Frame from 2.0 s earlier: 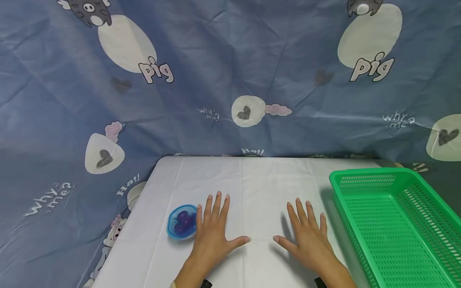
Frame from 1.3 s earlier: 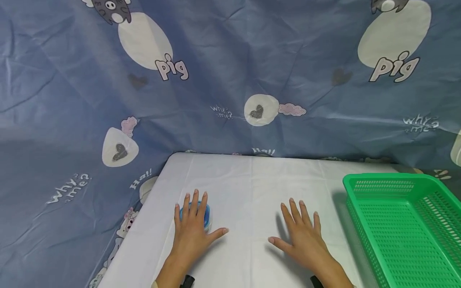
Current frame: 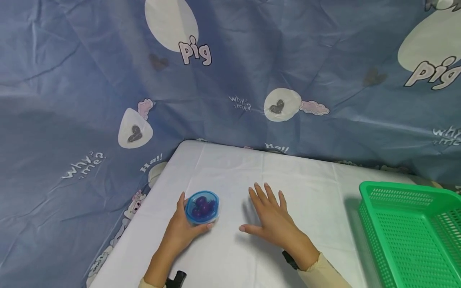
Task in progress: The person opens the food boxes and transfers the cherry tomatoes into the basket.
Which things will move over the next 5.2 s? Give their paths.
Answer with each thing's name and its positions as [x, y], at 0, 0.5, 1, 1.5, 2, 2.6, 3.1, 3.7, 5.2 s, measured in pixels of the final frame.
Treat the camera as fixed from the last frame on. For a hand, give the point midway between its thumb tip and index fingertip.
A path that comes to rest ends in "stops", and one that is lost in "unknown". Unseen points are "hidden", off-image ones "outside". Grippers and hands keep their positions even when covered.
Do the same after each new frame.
blue plastic lid: [202, 207] [202, 207] [201, 208] [201, 209] [202, 208] [221, 204] [227, 203] [232, 202] [287, 203]
right hand: [240, 207] [215, 205] [200, 207] [198, 209] [200, 206] [217, 205] [223, 202] [228, 198] [288, 197]

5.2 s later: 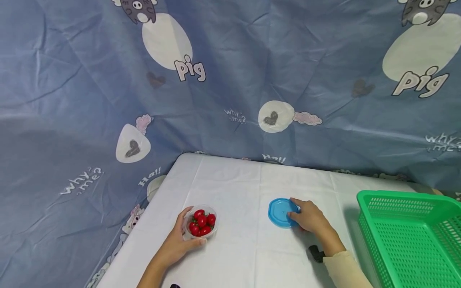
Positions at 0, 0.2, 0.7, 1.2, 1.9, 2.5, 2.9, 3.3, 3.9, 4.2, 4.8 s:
right hand: [286, 206] [288, 207] [283, 196] [246, 188] [212, 206] [199, 217] [195, 222] [194, 225] [197, 223] [196, 223] [200, 215]

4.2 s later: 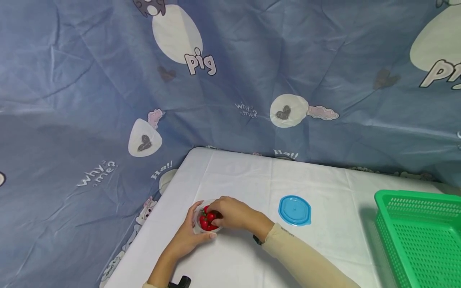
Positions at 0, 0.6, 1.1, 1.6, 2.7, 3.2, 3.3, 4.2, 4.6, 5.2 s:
red cherry tomato: [218, 214] [216, 207] [239, 201] [268, 199] [400, 198] [436, 210] [435, 212] [401, 222] [400, 222] [395, 224]
right hand: [205, 218] [210, 210] [233, 205] [262, 204] [387, 198] [426, 210] [425, 212] [390, 222] [390, 223] [396, 227]

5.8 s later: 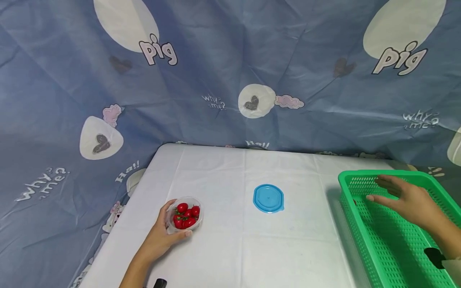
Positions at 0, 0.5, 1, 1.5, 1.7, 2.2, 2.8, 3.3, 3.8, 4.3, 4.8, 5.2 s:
red cherry tomato: [189, 222] [189, 222] [189, 222] [189, 222] [189, 222] [189, 222] [189, 222] [185, 223] [184, 223] [184, 222] [184, 214] [186, 208]
right hand: [367, 188] [323, 175] [261, 187] [219, 203] [204, 212] [185, 223] [182, 229] [177, 225] [173, 224] [174, 227] [177, 221] [179, 215]

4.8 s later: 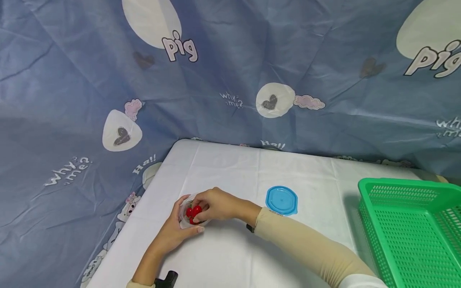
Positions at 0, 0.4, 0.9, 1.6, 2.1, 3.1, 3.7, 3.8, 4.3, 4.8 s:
red cherry tomato: [197, 210] [199, 204] [214, 196] [259, 186] [316, 183] [408, 210] [390, 215] stops
right hand: [190, 217] [192, 211] [207, 202] [251, 192] [306, 188] [397, 211] [378, 215] [377, 216] [378, 217] [380, 197]

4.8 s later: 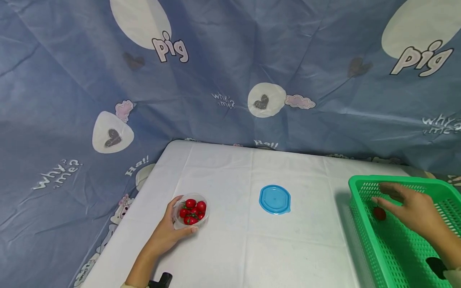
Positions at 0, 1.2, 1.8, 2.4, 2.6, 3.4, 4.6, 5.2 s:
right hand: [370, 194] [278, 176] [235, 196] [194, 212] [189, 213] [185, 214] [178, 221] [178, 217]

